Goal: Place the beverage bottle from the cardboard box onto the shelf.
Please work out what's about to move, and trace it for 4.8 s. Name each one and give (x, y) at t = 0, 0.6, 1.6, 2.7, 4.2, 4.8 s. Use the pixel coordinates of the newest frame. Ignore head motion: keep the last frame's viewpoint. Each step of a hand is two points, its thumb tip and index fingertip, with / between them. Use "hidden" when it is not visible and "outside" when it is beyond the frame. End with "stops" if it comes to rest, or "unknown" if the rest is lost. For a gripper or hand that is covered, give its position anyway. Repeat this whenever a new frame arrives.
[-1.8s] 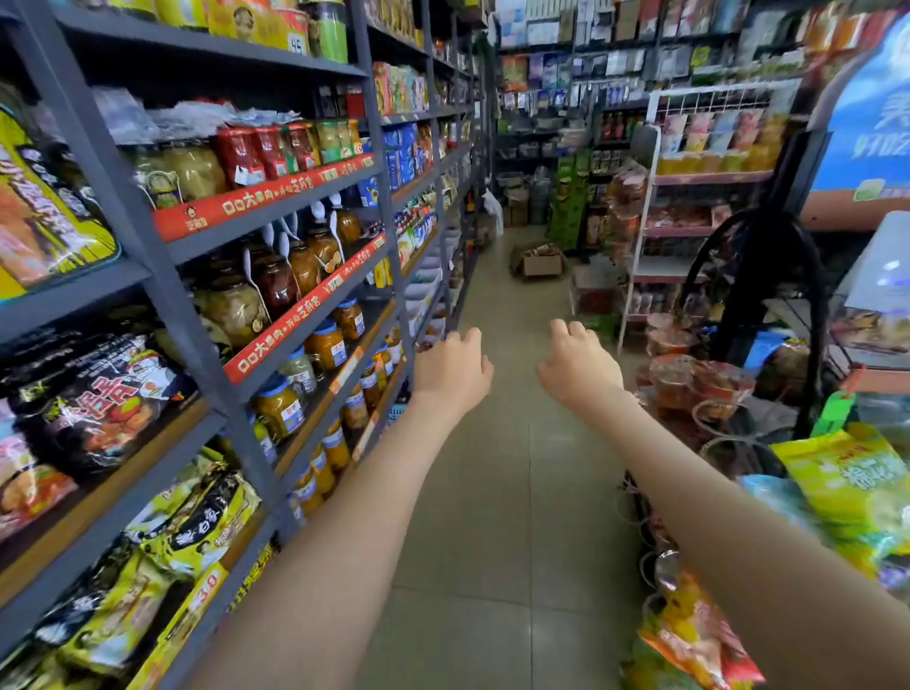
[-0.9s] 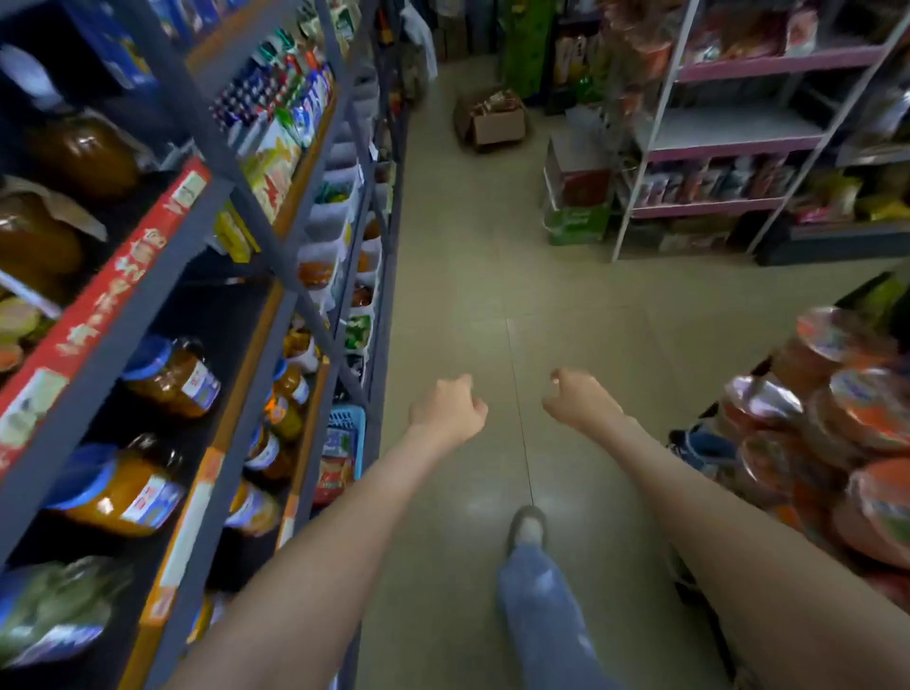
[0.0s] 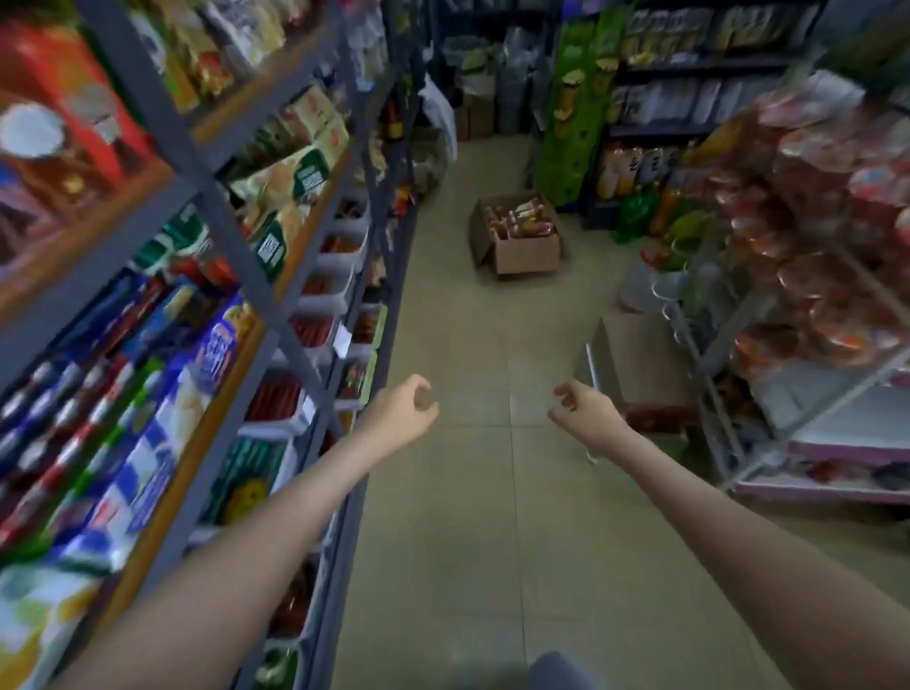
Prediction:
left hand: (437, 406)/(428, 393) (497, 144)/(495, 137) (552, 85)/(549, 85) (564, 108)/(555, 115) (543, 219)/(527, 225) (542, 213)/(526, 219)
right hand: (552, 413)/(558, 398) (526, 160)/(528, 148) (569, 89)/(568, 86) (573, 109)/(560, 110) (546, 217)/(543, 216) (537, 219)/(528, 209)

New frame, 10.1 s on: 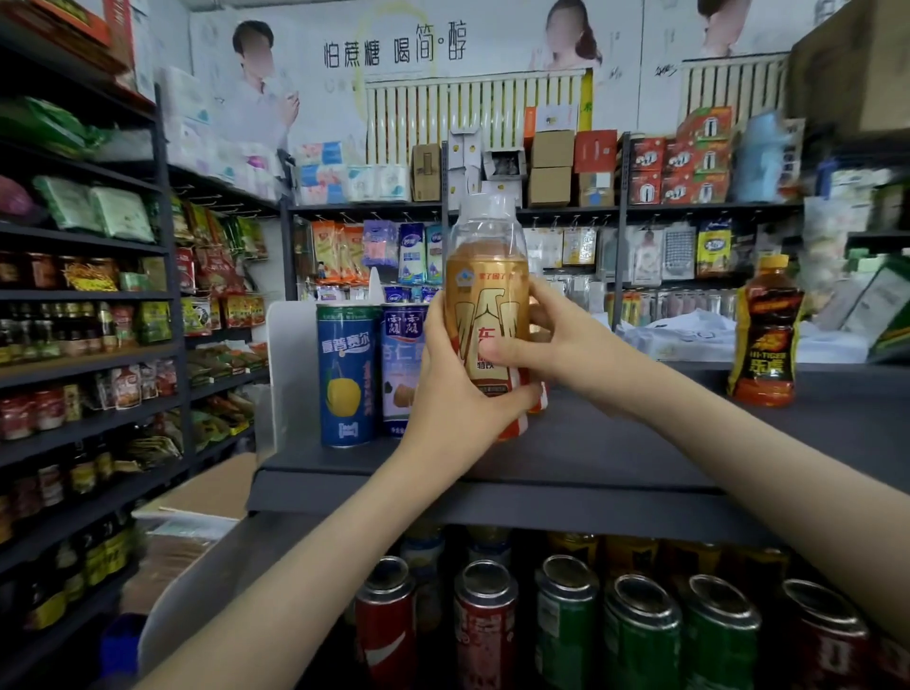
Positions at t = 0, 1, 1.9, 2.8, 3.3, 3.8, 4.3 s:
gold and red drink bottle with white cap: (489, 313) (525, 341) stops
left hand: (544, 389)/(450, 285) (472, 404)/(478, 308) outside/(262, 689) unknown
right hand: (475, 347)/(481, 289) (516, 398)/(520, 277) outside outside outside outside outside

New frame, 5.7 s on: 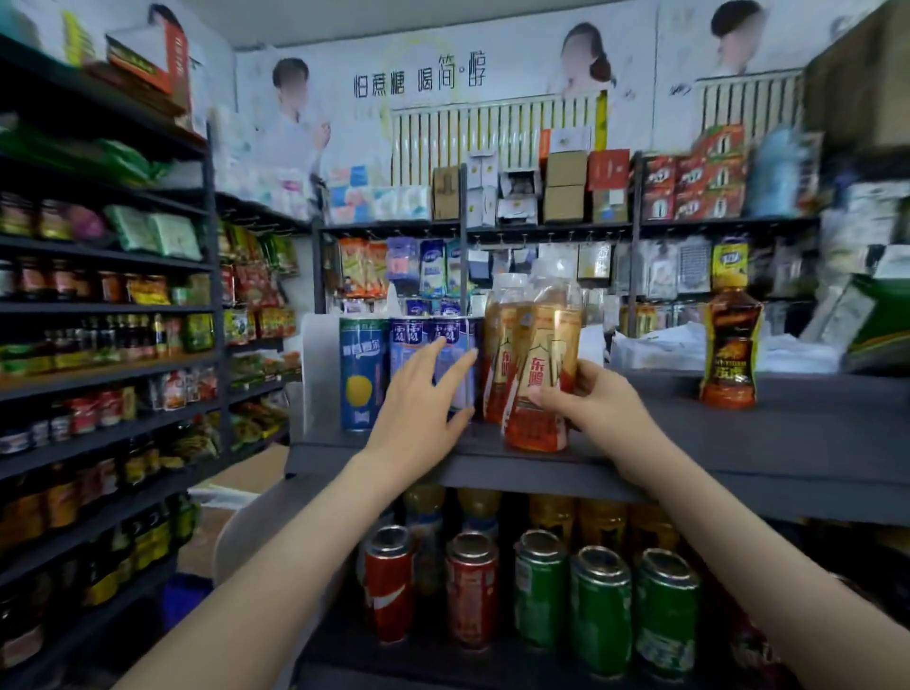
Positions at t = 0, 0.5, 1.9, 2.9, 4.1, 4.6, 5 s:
gold and red drink bottle with white cap: (543, 356) (508, 355) hidden hidden hidden hidden (512, 357)
left hand: (466, 405)/(468, 346) (494, 397)/(485, 323) outside outside outside outside/(18, 689) outside
right hand: (524, 395)/(537, 376) (494, 392)/(537, 317) outside outside outside outside outside

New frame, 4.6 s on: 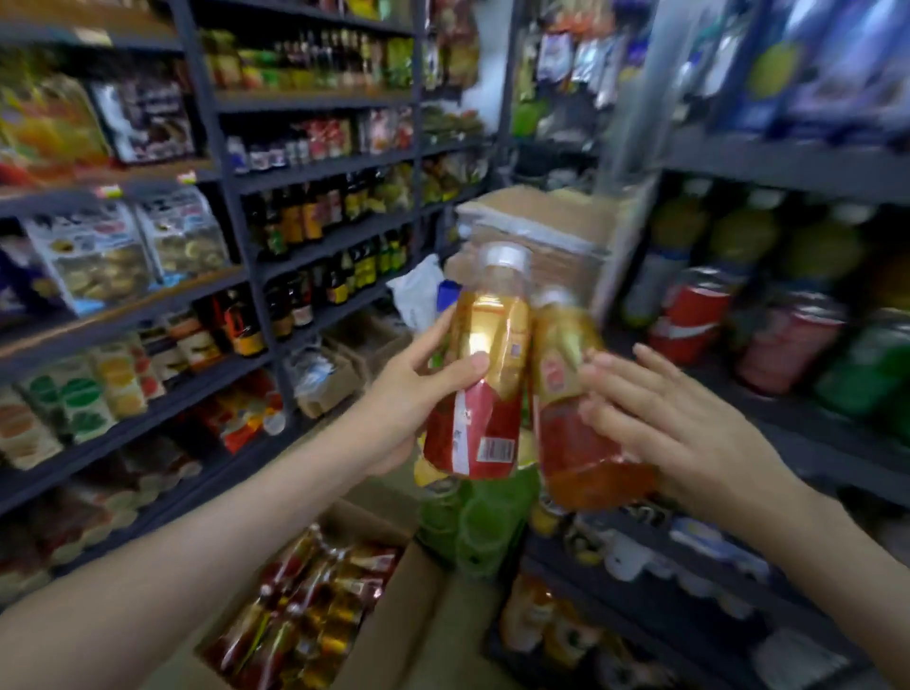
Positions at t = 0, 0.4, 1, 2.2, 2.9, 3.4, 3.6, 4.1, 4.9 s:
gold and red drink bottle with white cap: (483, 364) (620, 460) outside outside outside outside outside outside hidden
gold and red drink bottle with white cap: (583, 405) (776, 552) outside outside outside outside outside outside outside
left hand: (482, 359)/(464, 297) (647, 452)/(616, 384) outside outside outside outside outside outside outside
right hand: (612, 415)/(583, 391) (774, 585)/(789, 582) outside outside outside outside outside outside outside

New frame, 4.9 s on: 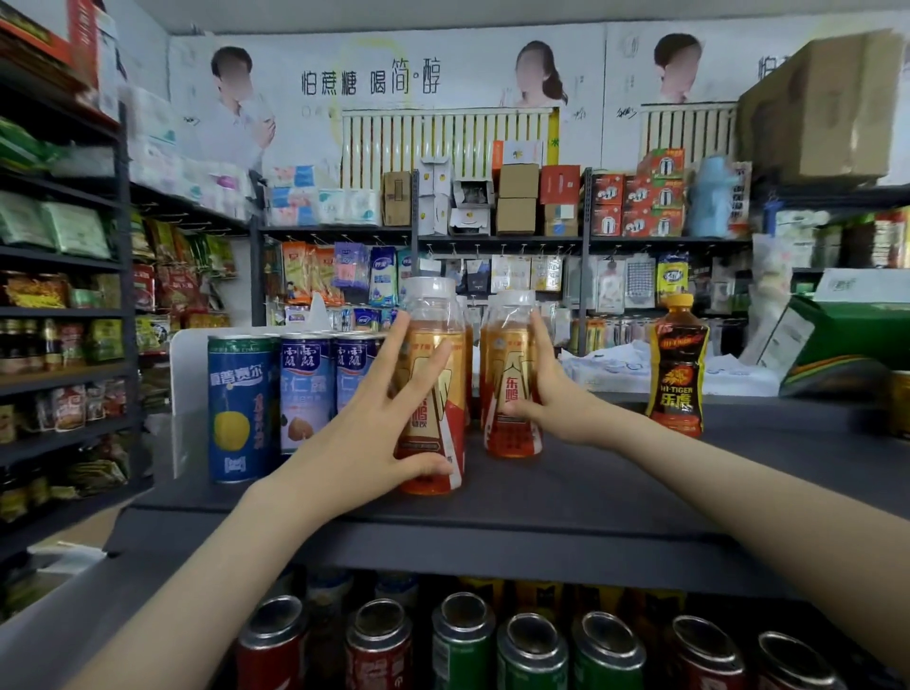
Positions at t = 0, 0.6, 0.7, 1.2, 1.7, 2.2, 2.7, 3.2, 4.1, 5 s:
left hand: (458, 467)/(453, 340) (456, 464)/(448, 343) (457, 465)/(446, 345) (415, 434)/(422, 358) outside unknown
right hand: (503, 405)/(534, 304) (494, 418)/(495, 327) (494, 417)/(494, 328) (516, 416)/(525, 339) outside unknown

